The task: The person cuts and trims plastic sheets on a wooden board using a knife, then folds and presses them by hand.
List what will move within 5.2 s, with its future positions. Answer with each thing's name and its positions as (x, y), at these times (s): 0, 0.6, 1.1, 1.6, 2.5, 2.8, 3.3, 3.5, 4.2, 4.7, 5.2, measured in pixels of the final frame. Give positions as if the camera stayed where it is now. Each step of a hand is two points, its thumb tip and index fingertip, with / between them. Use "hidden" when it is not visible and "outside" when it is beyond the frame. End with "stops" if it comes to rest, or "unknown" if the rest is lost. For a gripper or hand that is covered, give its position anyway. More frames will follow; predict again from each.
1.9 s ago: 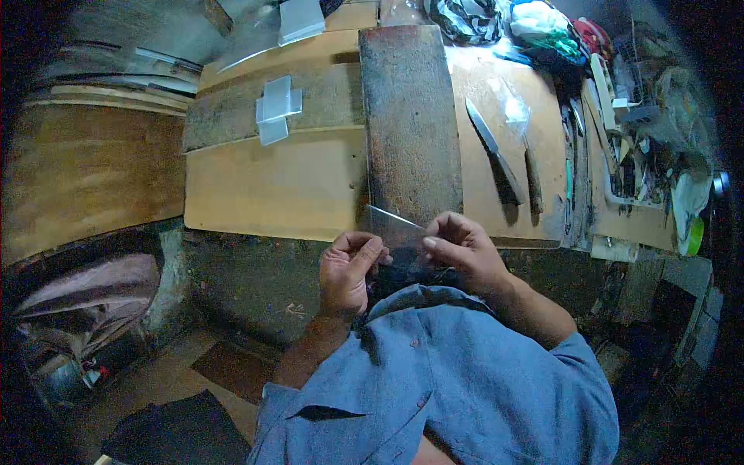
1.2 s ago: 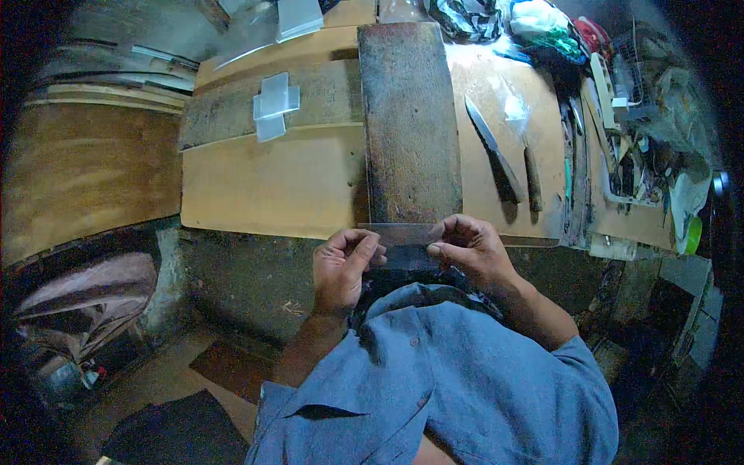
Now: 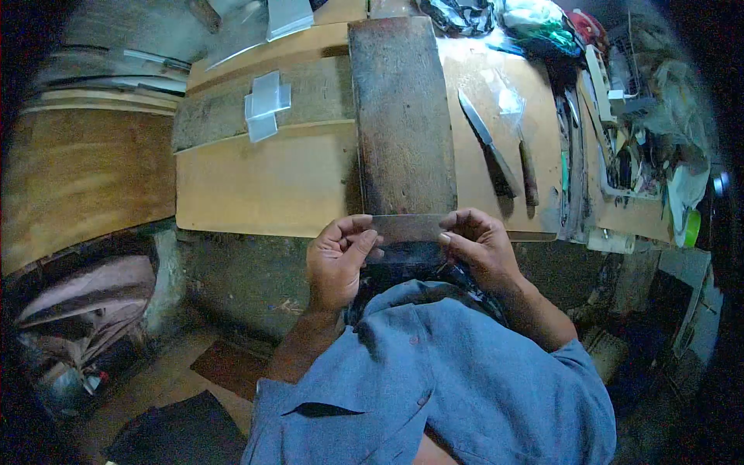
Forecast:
knife with dark handle: (492, 146) (492, 146) (492, 146) (489, 146) (457, 238) (451, 232) (429, 236) (431, 240) (445, 218) (462, 159) (461, 153)
clear plastic sheet: (408, 232) (424, 229) (423, 236) (403, 244) (365, 230) (384, 236) (407, 266) (409, 262) (417, 246) (403, 228) (417, 233)
left hand: (371, 233)/(368, 219) (415, 246)/(409, 224) (415, 239)/(417, 243) (387, 244)/(394, 254) (342, 219)/(351, 225) (372, 230)/(377, 234) (414, 255)/(415, 252) (418, 269)/(419, 270) (404, 220)/(409, 219) (392, 229)/(399, 227) (411, 240)/(413, 242)
right hand: (443, 237)/(443, 226) (435, 237)/(433, 221) (437, 243)/(432, 244) (499, 175)/(511, 158) (515, 265)/(513, 240) (508, 255)/(506, 234) (490, 253)/(487, 229) (495, 244)/(491, 224) (428, 256)/(435, 226) (436, 230)/(448, 201) (445, 232)/(452, 197)

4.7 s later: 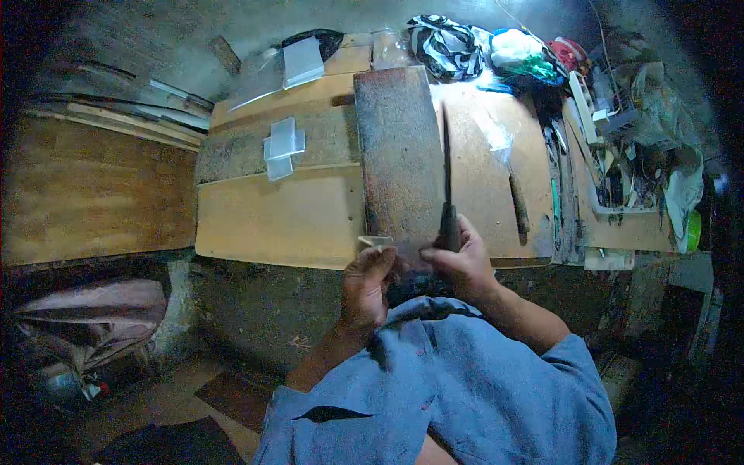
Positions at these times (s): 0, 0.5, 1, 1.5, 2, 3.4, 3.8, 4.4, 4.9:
knife with dark handle: (448, 192) (446, 186) (447, 216) (436, 257) (438, 249) (453, 135) (545, 141) (511, 111) (516, 108)
clear plastic sheet: (398, 252) (409, 255) (379, 234) (370, 228) (398, 262) hidden hidden hidden hidden
left hand: (389, 253)/(395, 252) (404, 262)/(407, 264) (363, 240)/(366, 243) (350, 235)/(356, 237) (397, 270)/(401, 264) (387, 261)/(368, 238) (385, 262)/(369, 241) (386, 264)/(372, 244) (389, 261)/(379, 244)
right hand: (425, 252)/(436, 228) (432, 252)/(438, 224) (472, 260)/(475, 241) (478, 289)/(477, 265) (478, 279)/(476, 255) (446, 164)/(458, 158) (525, 161)/(532, 163) (499, 138)/(513, 139) (506, 134)/(512, 135)

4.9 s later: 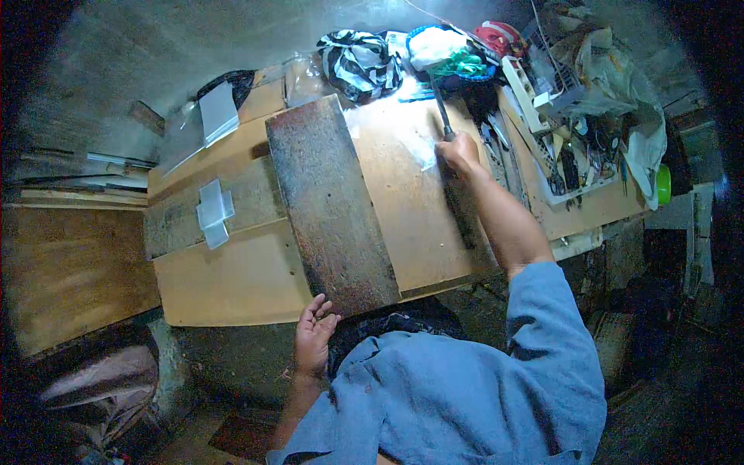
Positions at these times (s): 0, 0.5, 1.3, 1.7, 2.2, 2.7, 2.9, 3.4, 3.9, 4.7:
knife with dark handle: (444, 116) (446, 115) (460, 189) (438, 228) (466, 201) (486, 203) (491, 202) (508, 214) (452, 243) (427, 279)
clear plastic sheet: hidden hidden (454, 269) (438, 302) (444, 273) (443, 241) (445, 239) (464, 240) (403, 297) (378, 333)
clear plastic strip: hidden hidden hidden hidden (366, 248) (381, 242) (387, 230) (410, 198) (391, 187) (391, 187)
left hand: (333, 316)/(321, 298) (333, 318)/(321, 298) (381, 273)/(377, 250) (395, 279)/(397, 274) (361, 261)/(367, 267) (373, 250)/(376, 248) (383, 237)/(380, 228) (408, 213)/(398, 195) (381, 290)/(385, 295) (355, 339)/(355, 335)
right hand: (437, 147)/(444, 146) (441, 145)/(447, 145) (456, 245)/(448, 238) (435, 290)/(433, 283) (445, 240)/(445, 238) (463, 228)/(462, 228) (464, 227)/(462, 223) (481, 224)/(478, 222) (428, 283)/(426, 278) (403, 331)/(396, 315)

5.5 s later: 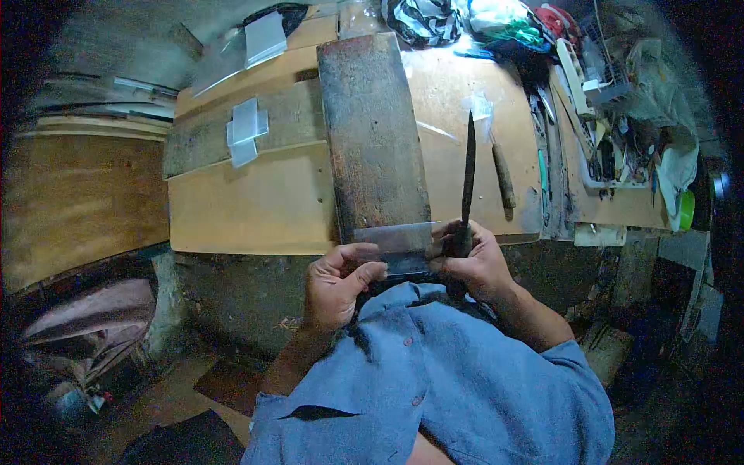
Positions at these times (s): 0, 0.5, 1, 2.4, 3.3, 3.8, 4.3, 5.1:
knife with dark handle: (466, 203) (460, 204) (464, 201) (449, 197) (451, 268) (441, 252) (417, 260) (418, 207)
clear plastic sheet: (399, 245) (392, 243) (390, 242) (409, 247) (368, 242) (387, 261) (398, 284) (391, 260)
left hand: (377, 264)/(374, 248) (369, 264)/(359, 237) (368, 265)/(358, 236) (402, 255)/(405, 265) (356, 231)/(365, 243) (387, 255)/(390, 256) (404, 285)/(403, 277) (389, 237)/(396, 234)
right hand: (435, 266)/(436, 235) (434, 269)/(432, 236) (439, 262)/(436, 236) (420, 255)/(425, 243) (477, 291)/(476, 274) (464, 279)/(460, 259) (453, 279)/(450, 262) (405, 279)/(409, 251)

